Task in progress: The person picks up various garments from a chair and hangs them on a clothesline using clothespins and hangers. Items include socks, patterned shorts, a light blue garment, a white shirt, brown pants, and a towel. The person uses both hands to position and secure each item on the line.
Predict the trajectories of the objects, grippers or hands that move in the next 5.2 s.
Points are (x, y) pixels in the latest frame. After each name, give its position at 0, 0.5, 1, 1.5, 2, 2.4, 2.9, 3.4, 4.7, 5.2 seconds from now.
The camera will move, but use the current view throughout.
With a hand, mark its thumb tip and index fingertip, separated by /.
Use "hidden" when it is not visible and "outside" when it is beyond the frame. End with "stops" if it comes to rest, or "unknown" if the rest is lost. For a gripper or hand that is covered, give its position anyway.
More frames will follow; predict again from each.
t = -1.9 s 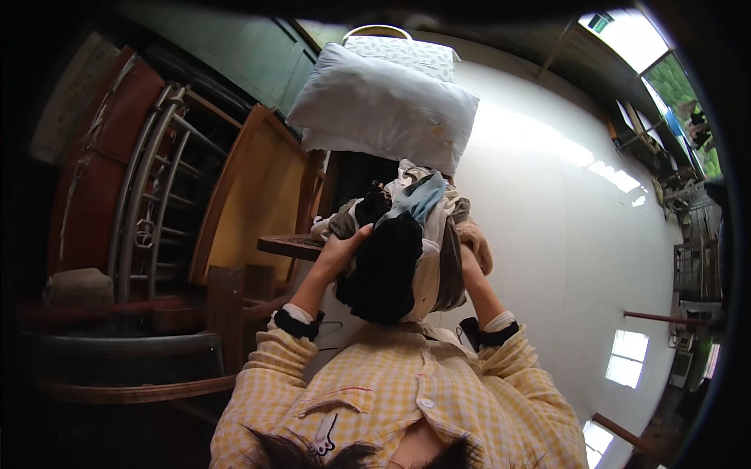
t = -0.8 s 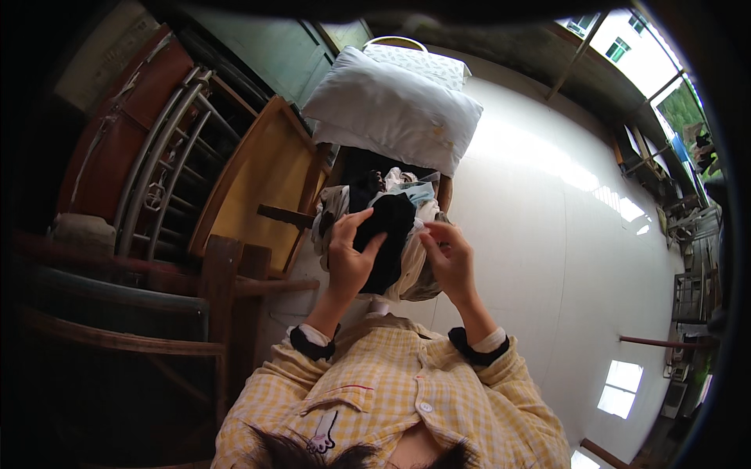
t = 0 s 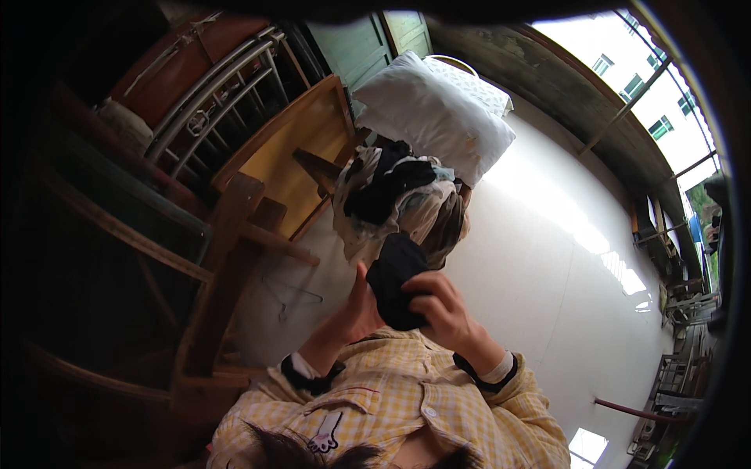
black socks with white print: hidden hidden (492, 331) (437, 259) (408, 177) (425, 232) (407, 272) (394, 261) (611, 413) (643, 366)
plain black socks: (397, 279) (396, 320) (362, 314) (335, 310) (320, 276) (381, 159) (375, 177) (292, 179) (607, 340) (654, 324)
left hand: (357, 259)/(410, 269) (383, 305)/(401, 285) (349, 300)/(362, 283) (352, 294)/(345, 291) (307, 267)/(306, 251) (385, 141)/(376, 142) (394, 148)/(380, 143) (271, 148)/(292, 135) (617, 330)/(619, 330) (650, 325)/(654, 319)
right hand: (414, 312)/(416, 303) (427, 380)/(421, 372) (511, 325)/(504, 316) (447, 225)/(444, 226) (423, 165)/(414, 147) (445, 227)/(448, 215) (394, 231)/(402, 206) (391, 219)/(399, 190) (627, 401)/(624, 398) (657, 361)/(654, 354)

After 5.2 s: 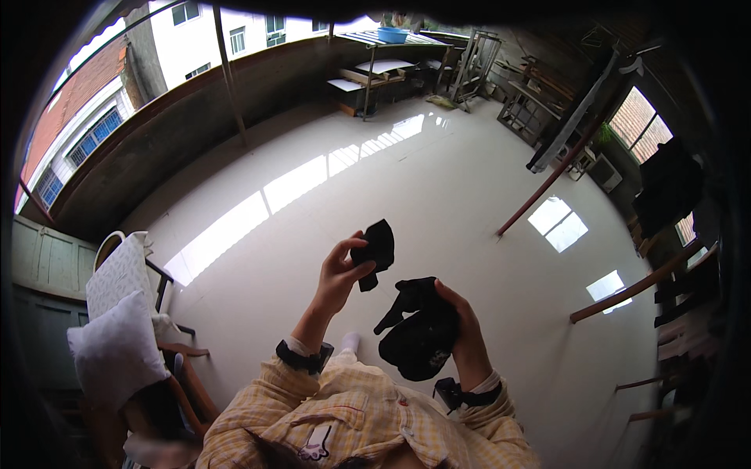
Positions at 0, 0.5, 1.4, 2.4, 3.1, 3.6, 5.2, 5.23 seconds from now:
black socks with white print: (419, 332) (410, 217) (422, 80) (400, 20) (390, 20) (390, 16) (396, 2) (396, 2)
plain black socks: (374, 250) (422, 175) (404, 82) (383, 31) (378, 26) (374, 23) (382, 8) (381, 8)
left hand: (370, 263)/(366, 246) (413, 165)/(418, 165) (405, 64)/(407, 61) (390, 19)/(388, 20) (387, 11)/(388, 12) (386, 8)/(387, 10) outside outside
right hand: (441, 281)/(423, 284) (429, 168)/(415, 168) (412, 65)/(414, 69) (397, 6)/(395, 9) (393, 10)/(394, 8) (388, 10)/(391, 3) outside outside

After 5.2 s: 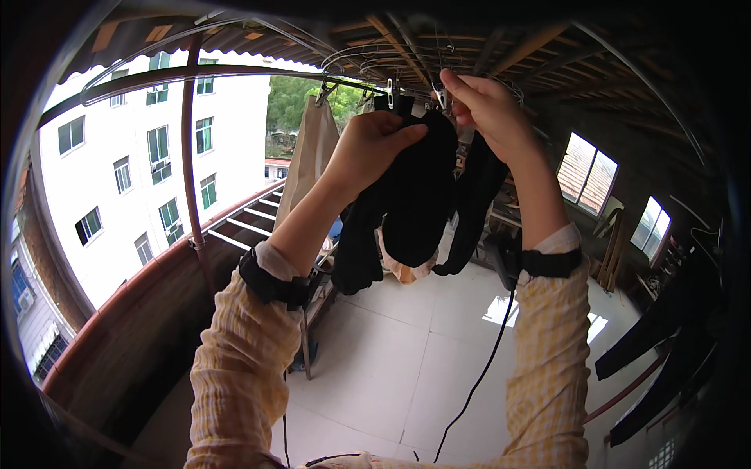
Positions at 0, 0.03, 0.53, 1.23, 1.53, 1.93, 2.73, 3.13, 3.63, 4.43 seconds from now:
black socks with white print: (420, 193) (417, 193) (426, 178) (434, 152) (434, 152) (434, 152) (434, 152) (434, 152) hidden hidden
plain black socks: (358, 240) (356, 243) (373, 237) (340, 250) (302, 227) (277, 198) (300, 172) (309, 162) (321, 167) hidden
round metal clip hanger: (460, 80) (460, 79) (460, 77) (470, 95) (470, 95) (470, 95) (394, 74) (396, 72) (398, 79) hidden
left hand: (426, 137)/(407, 139) (424, 136)/(404, 136) (420, 118)/(407, 119) (344, 97)/(355, 124) (293, 122)/(307, 140) (271, 151)/(269, 149) (311, 112)/(305, 105) (316, 104)/(305, 98) (306, 115)/(295, 100) outside
right hand: (439, 73)/(436, 92) (436, 73)/(432, 90) (429, 79)/(424, 77) (380, 152)/(412, 124) (313, 169)/(328, 152) (300, 161)/(296, 145) (324, 81)/(329, 80) (326, 84)/(330, 81) (316, 116)/(352, 101) unknown

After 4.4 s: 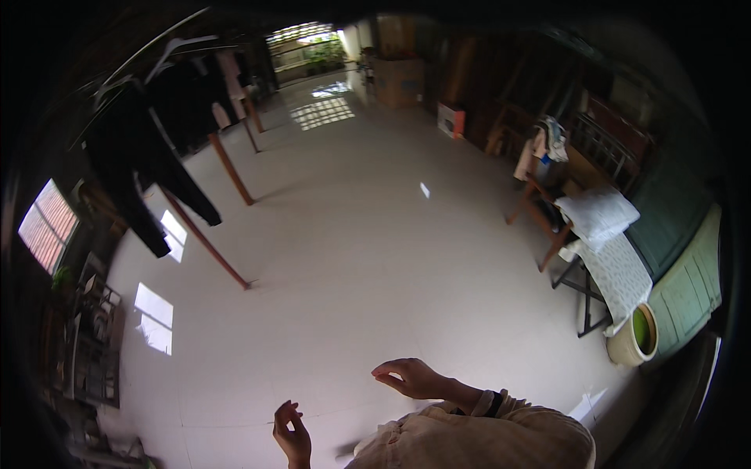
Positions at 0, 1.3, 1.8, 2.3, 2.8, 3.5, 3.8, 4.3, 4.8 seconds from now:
white socks: hidden hidden hidden (547, 119) (527, 108) (511, 106) (509, 108) (487, 111) (481, 104)
light blue underwear: hidden (554, 128) (554, 128) (554, 128) (545, 109) (538, 108) (518, 114) (494, 114) (490, 100)
left hand: (293, 411)/(290, 403) (505, 161)/(506, 158) (527, 129)/(528, 124) (548, 128)/(552, 125) (521, 103)/(521, 105) (509, 103)/(508, 102) (505, 102)/(502, 104) (480, 101)/(478, 101) (480, 98)/(476, 97)
right hand: (378, 380)/(375, 375) (536, 173)/(536, 174) (556, 133)/(557, 136) (558, 132)/(562, 136) (552, 113)/(553, 110) (536, 107)/(532, 101) (513, 105)/(510, 101) (493, 111)/(490, 110) (502, 100)/(499, 97)

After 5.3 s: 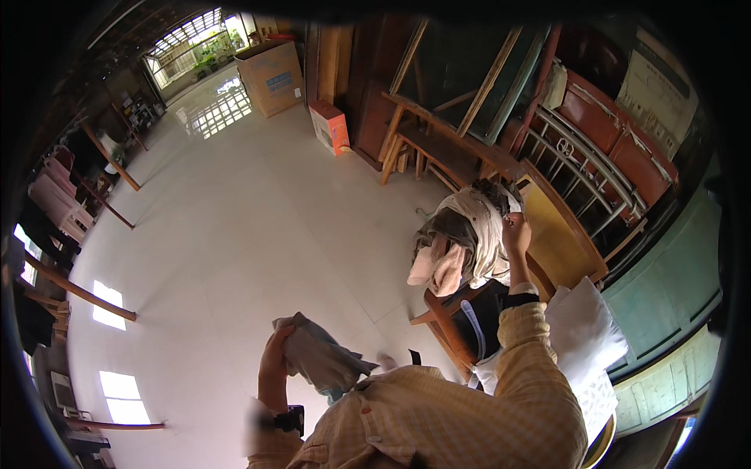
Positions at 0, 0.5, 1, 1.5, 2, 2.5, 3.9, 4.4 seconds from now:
white socks: (299, 340) (256, 375) outside outside outside hidden hidden hidden
light blue underwear: (329, 358) (273, 354) outside (264, 468) outside outside hidden hidden
leopard-print shorts: (499, 199) (438, 188) (189, 417) outside outside outside hidden hidden
left hand: (287, 328)/(297, 319) (233, 365)/(240, 359) (227, 464)/(221, 459) (205, 465)/(196, 464) outside unknown
right hand: (502, 219)/(509, 214) (437, 161)/(433, 161) (168, 398)/(175, 394) outside outside outside unknown

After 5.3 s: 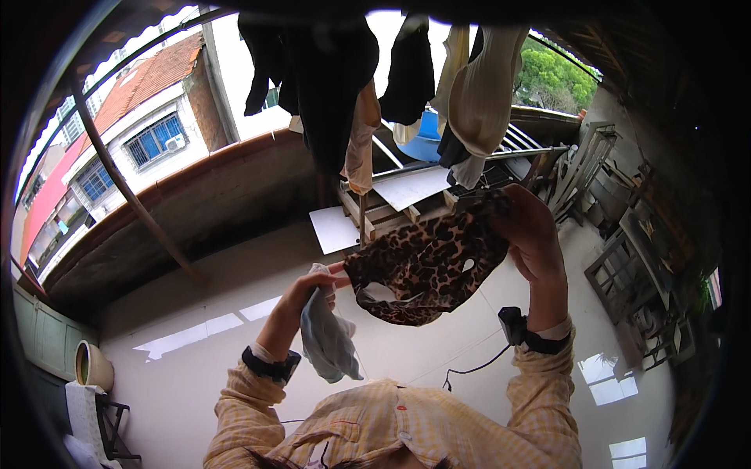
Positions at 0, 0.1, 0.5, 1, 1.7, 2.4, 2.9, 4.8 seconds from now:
white socks: (319, 317) (312, 292) (341, 205) (317, 130) (307, 128) (317, 175) (319, 233) (387, 312)
light blue underwear: (331, 344) (327, 331) (387, 223) (360, 154) (351, 127) (378, 188) (451, 237) (438, 302)
leopard-print shorts: (422, 267) (441, 264) (440, 179) (412, 109) (392, 99) (405, 91) stops
left hand: (328, 277)/(341, 269) (334, 259)/(345, 243) (431, 75)/(411, 67) outside outside (392, 56)/(364, 52) (364, 240)/(357, 218) (391, 278)/(391, 291)
right hand: (492, 222)/(488, 191) (482, 201)/(489, 179) (442, 47)/(442, 22) outside outside (384, 87)/(387, 84) (531, 60)/(542, 54) (470, 303)/(461, 303)

